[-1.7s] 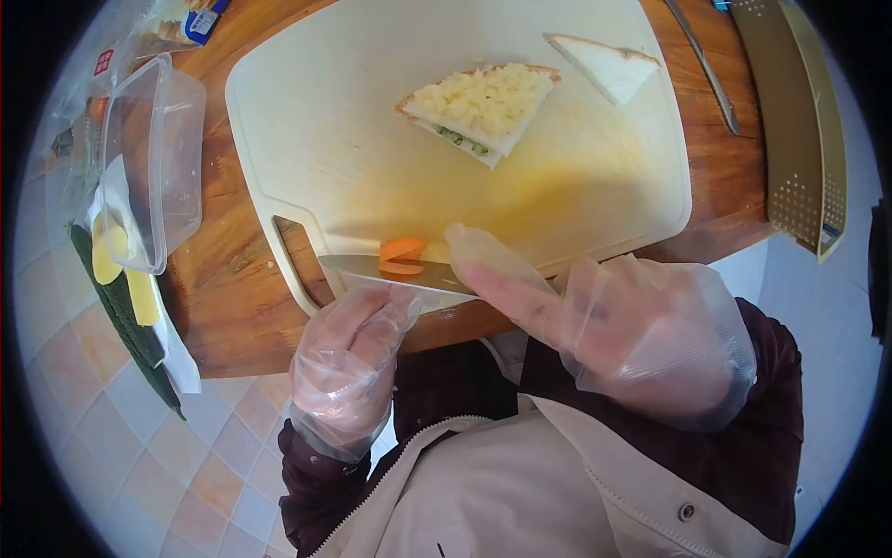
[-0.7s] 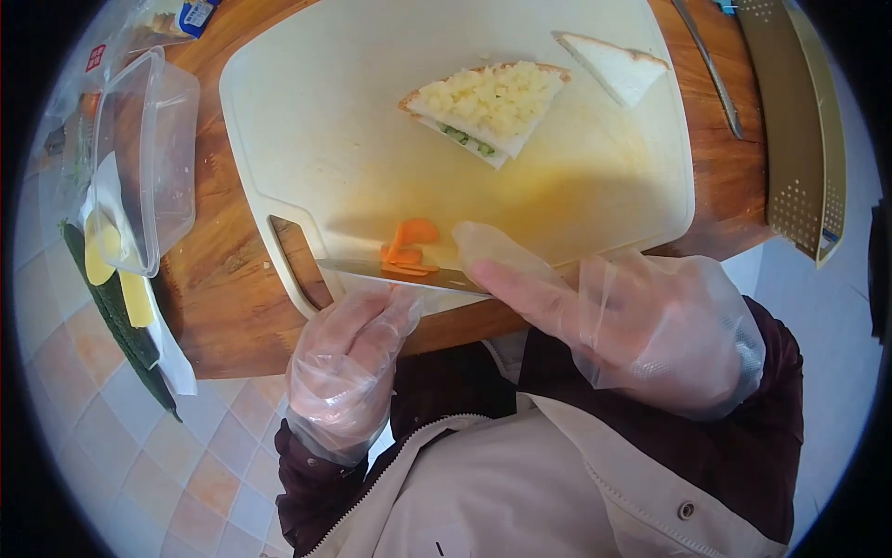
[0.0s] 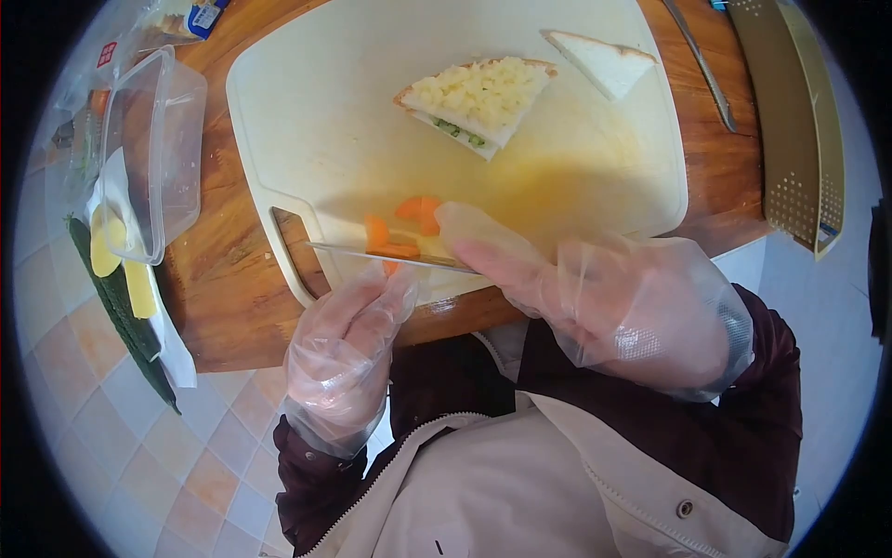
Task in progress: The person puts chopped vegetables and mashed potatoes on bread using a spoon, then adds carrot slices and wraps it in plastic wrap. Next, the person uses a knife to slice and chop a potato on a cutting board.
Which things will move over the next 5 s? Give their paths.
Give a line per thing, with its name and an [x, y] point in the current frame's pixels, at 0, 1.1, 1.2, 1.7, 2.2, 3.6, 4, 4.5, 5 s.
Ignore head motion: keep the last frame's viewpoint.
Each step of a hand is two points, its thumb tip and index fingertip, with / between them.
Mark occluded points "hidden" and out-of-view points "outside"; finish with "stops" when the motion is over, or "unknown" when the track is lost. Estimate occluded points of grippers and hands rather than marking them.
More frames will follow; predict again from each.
white-handled kitchen knife: [410, 259] [423, 241] [431, 247] [453, 244] [458, 277] [726, 96] [814, 162] stops
carrot chunk: [390, 266] [393, 256] [394, 258] [394, 273] hidden [122, 266] stops
half-moon carrot slice: hidden hidden hidden hidden hidden hidden [404, 286] [430, 201] [476, 69]
left hand: [392, 307]/[404, 290] [405, 307]/[397, 289] [411, 311]/[395, 292] [398, 278]/[379, 271] [113, 302]/[110, 308] [393, 231]/[393, 201] [370, 306]/[361, 292] [452, 340]/[438, 310] [396, 309]/[358, 281]
right hand: [572, 289]/[471, 236] [549, 285]/[479, 222] [549, 287]/[486, 219] [558, 295]/[508, 234] [570, 297]/[517, 229] [740, 178]/[745, 128] [687, 260]/[684, 203] [523, 346]/[530, 300] outside

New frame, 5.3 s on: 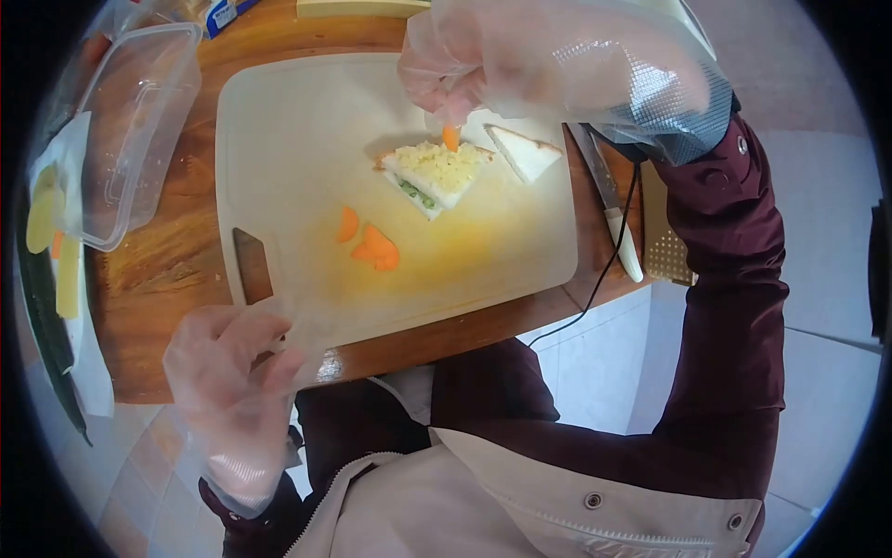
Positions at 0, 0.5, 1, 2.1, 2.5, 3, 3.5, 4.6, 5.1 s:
half-moon carrot slice: [450, 137] [497, 143] hidden [459, 276] [482, 153] [476, 166] stops
left hand: [297, 356]/[272, 328] [291, 331]/[277, 307] [414, 253]/[427, 246] [433, 251]/[362, 236] [237, 265]/[231, 233] [227, 246]/[222, 247] [228, 265]/[219, 252] [187, 247]/[192, 260] [185, 230]/[192, 243]
right hand: [473, 109]/[479, 121] [520, 159]/[522, 143] [535, 307]/[533, 279] [490, 247]/[513, 174] [504, 134]/[499, 114] [493, 151]/[490, 132] [480, 135]/[474, 112] [545, 90]/[524, 72] [630, 157]/[626, 153]

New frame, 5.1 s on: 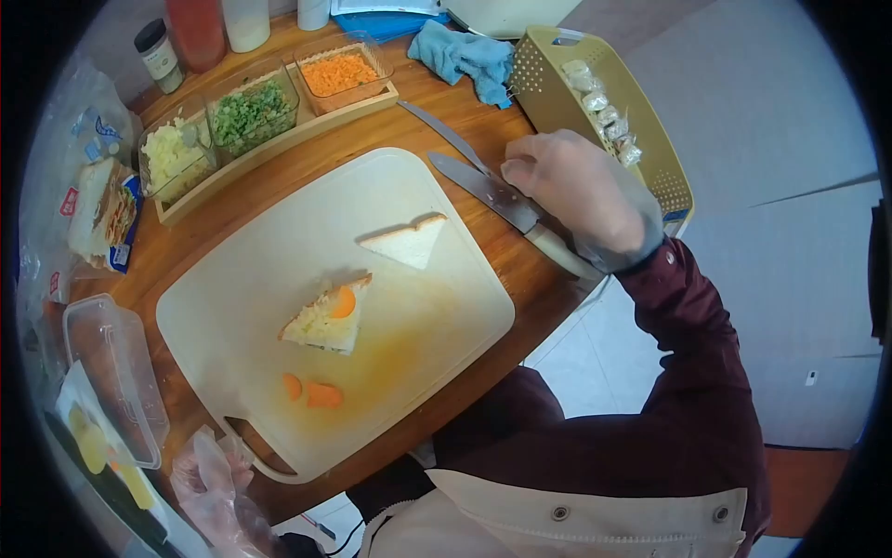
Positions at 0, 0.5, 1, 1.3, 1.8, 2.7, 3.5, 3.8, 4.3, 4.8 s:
metal spoon: [192, 137] [192, 137] [195, 134] [245, 121] [331, 239] [342, 262] [349, 282] [351, 281] [349, 272] [338, 248]
left hand: [194, 436]/[203, 437] [186, 436]/[196, 440] [169, 452]/[176, 450] [166, 449]/[176, 448] [168, 457]/[184, 461] [176, 467]/[179, 460] [293, 429]/[218, 342] [328, 423]/[267, 311] [356, 414]/[309, 308] [354, 417]/[294, 312]
right hand: [519, 173]/[518, 164] [466, 65]/[469, 60] [252, 154]/[232, 168] [305, 117]/[317, 117] [410, 206]/[404, 194] [412, 211]/[409, 206] [449, 237]/[436, 229] [425, 241]/[422, 221] [416, 236]/[431, 210] [420, 227]/[413, 185]

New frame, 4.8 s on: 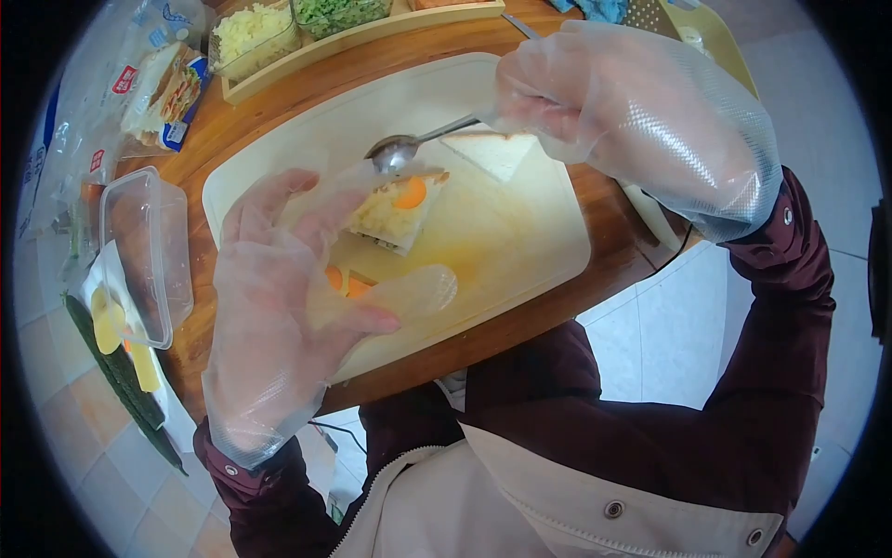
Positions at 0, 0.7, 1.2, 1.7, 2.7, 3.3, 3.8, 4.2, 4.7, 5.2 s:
half-moon carrot slice: hidden hidden hidden hidden hidden [360, 322] [378, 220] [384, 216] [384, 222] [381, 223]
metal spoon: [422, 138] [268, 11] hidden hidden hidden hidden hidden hidden hidden hidden
left hand: [394, 329]/[356, 199] [197, 372]/[203, 356] unknown
right hand: [529, 125]/[524, 84] outside unknown

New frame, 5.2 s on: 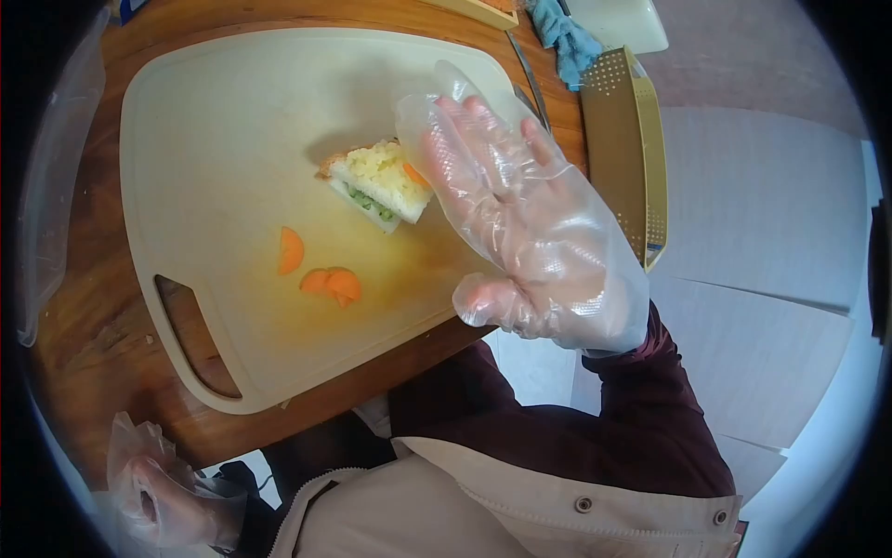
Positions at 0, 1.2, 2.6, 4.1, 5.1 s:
half-moon carrot slice: [344, 283] [344, 283] [371, 287] [406, 154] [404, 163]
left hand: [128, 459]/[109, 422] [127, 463]/[112, 432] [138, 456]/[125, 439] [140, 465]/[123, 438] [135, 458]/[120, 429]
right hand: [436, 323]/[422, 131] [434, 324]/[413, 141] [401, 297]/[375, 282] [476, 130]/[471, 105] [499, 149]/[442, 130]

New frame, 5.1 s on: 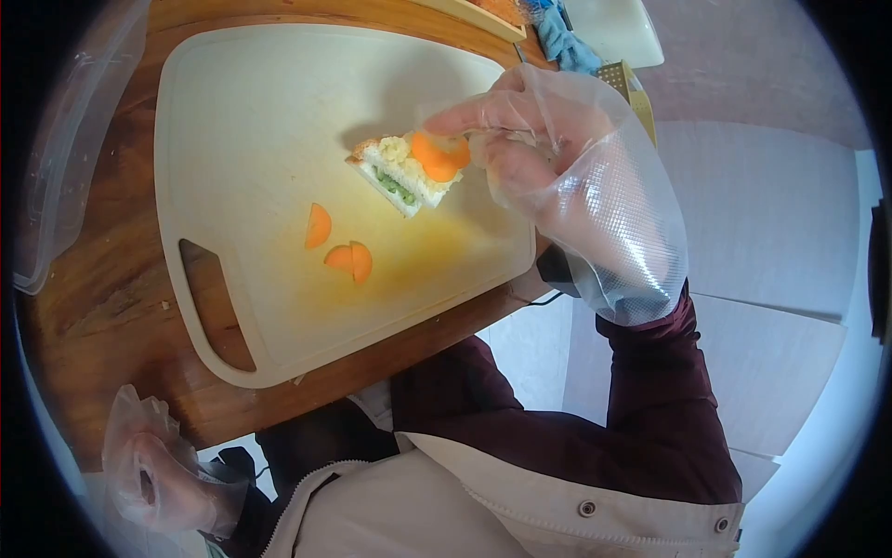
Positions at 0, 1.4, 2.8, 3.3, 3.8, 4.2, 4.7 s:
half-moon carrot slice: [361, 262] [361, 262] [450, 154] [449, 155] [469, 144] [464, 145] [448, 145]
left hand: [135, 435]/[121, 405] [135, 439]/[122, 408] [136, 435]/[122, 404] [130, 432]/[114, 397] [123, 422]/[114, 397] [129, 432]/[116, 402] [135, 426]/[137, 426]
right hand: [508, 141]/[458, 125] [531, 199]/[590, 49] [477, 139]/[472, 141] [471, 150]/[496, 145] [522, 118]/[506, 82] [542, 149]/[503, 86] [398, 269]/[369, 233]

